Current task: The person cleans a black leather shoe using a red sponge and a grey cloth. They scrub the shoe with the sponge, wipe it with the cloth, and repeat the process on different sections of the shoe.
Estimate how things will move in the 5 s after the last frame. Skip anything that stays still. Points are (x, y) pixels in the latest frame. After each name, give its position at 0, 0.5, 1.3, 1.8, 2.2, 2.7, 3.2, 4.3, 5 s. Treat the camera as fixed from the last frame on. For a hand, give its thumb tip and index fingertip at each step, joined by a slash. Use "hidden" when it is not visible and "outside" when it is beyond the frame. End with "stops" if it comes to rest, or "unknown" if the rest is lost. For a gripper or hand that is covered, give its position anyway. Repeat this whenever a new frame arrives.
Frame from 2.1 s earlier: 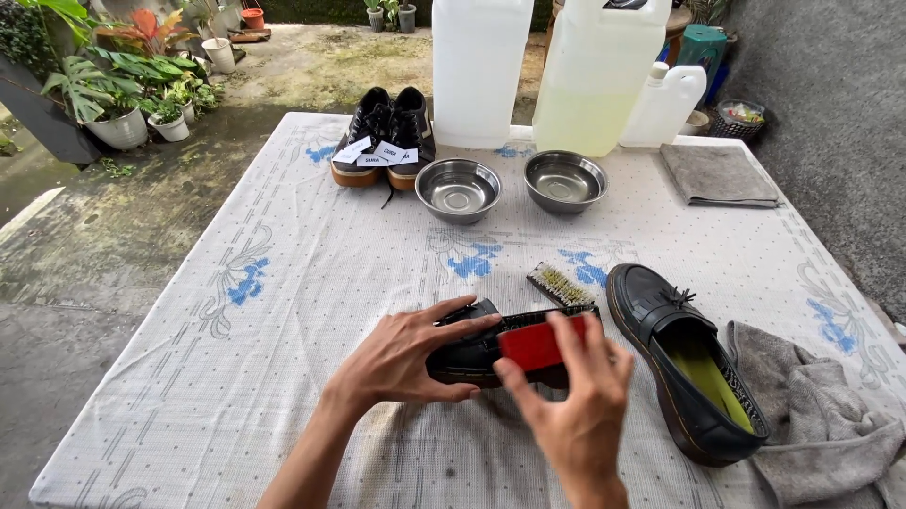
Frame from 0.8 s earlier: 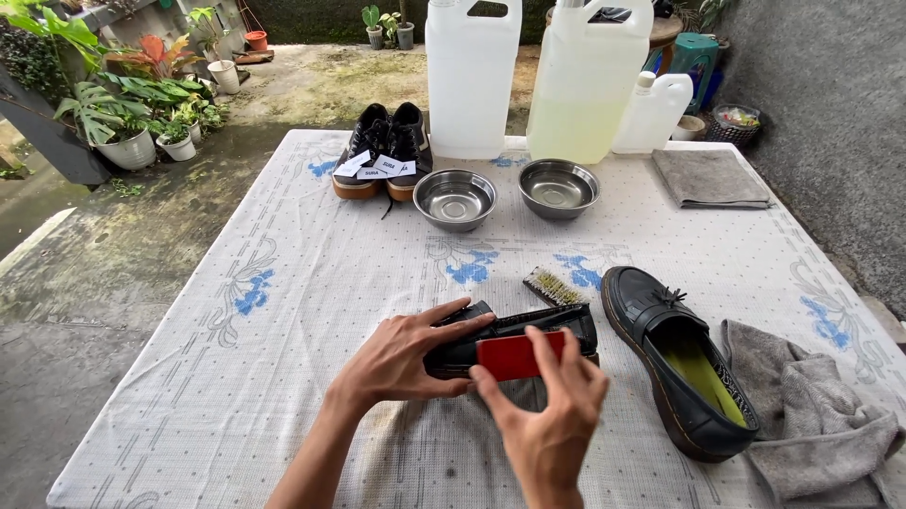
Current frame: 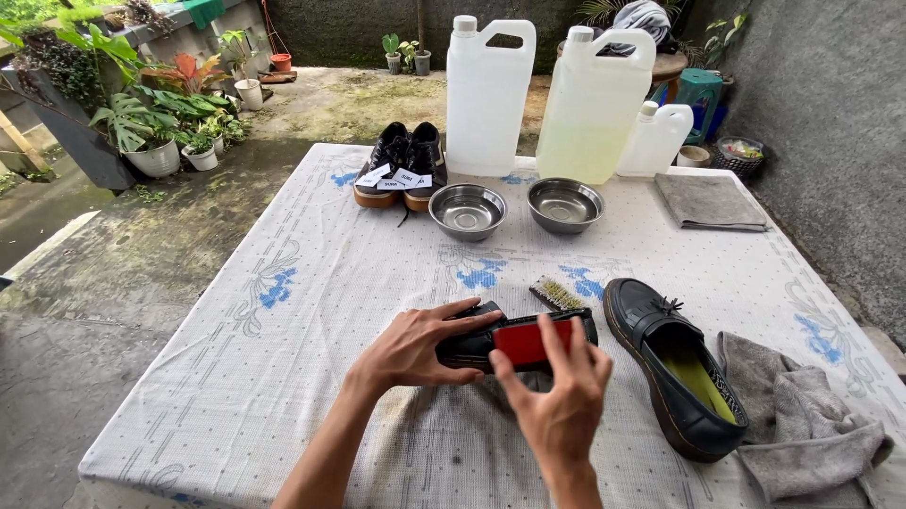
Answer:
red-backed scrubbing sponge brush: (534, 342) (600, 317) (584, 355) (601, 327) (565, 321) (593, 314) (528, 333) (511, 335) (444, 333)
left hand: (481, 376)/(497, 310) (483, 377)/(499, 313) (483, 380)/(500, 314) (484, 380)/(499, 313) (484, 377)/(500, 312) (483, 378)/(500, 313) (483, 380)/(497, 310) (446, 385)/(468, 322) (418, 373)/(442, 337)
right hand: (499, 355)/(556, 313) (567, 331)/(607, 307) (557, 368)/(602, 330) (562, 338)/(610, 307) (539, 333)/(580, 293) (552, 331)/(598, 295) (506, 351)/(547, 304) (464, 349)/(522, 311) (406, 352)/(462, 310)

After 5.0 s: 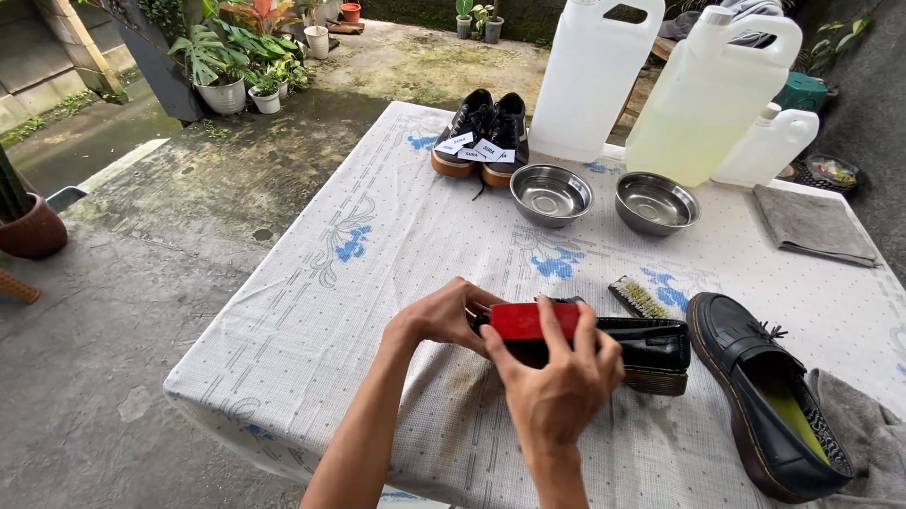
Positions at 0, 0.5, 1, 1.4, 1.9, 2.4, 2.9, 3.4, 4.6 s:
red-backed scrubbing sponge brush: (532, 321) (535, 319) (615, 337) (589, 336) (624, 336) (639, 344) (612, 346) (600, 344) (575, 344)
right hand: (490, 333)/(555, 301) (492, 323)/(556, 297) (559, 332)/(624, 318) (538, 333)/(609, 314) (571, 336)/(639, 319) (578, 339)/(644, 328) (550, 339)/(621, 323) (535, 336)/(611, 323) (529, 356)/(596, 318)

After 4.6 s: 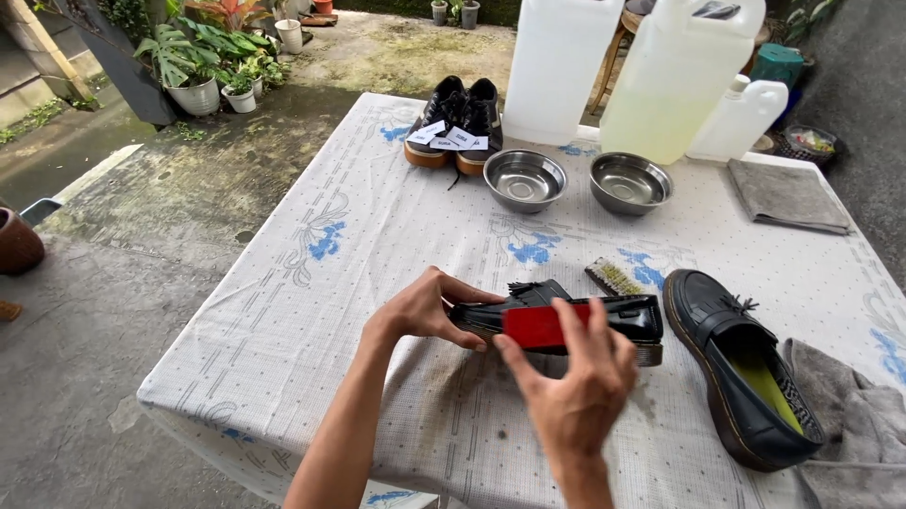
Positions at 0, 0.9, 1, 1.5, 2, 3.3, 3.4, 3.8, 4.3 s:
red-backed scrubbing sponge brush: (545, 327) (517, 328) (522, 324) (511, 318) (542, 333) (633, 325) (647, 317) (587, 320) (622, 321)
right hand: (501, 341)/(566, 300) (462, 339)/(529, 308) (472, 330)/(539, 309) (465, 317)/(523, 305) (497, 338)/(563, 313) (599, 333)/(653, 308) (608, 325)/(661, 304) (552, 332)/(605, 298) (579, 333)/(634, 302)

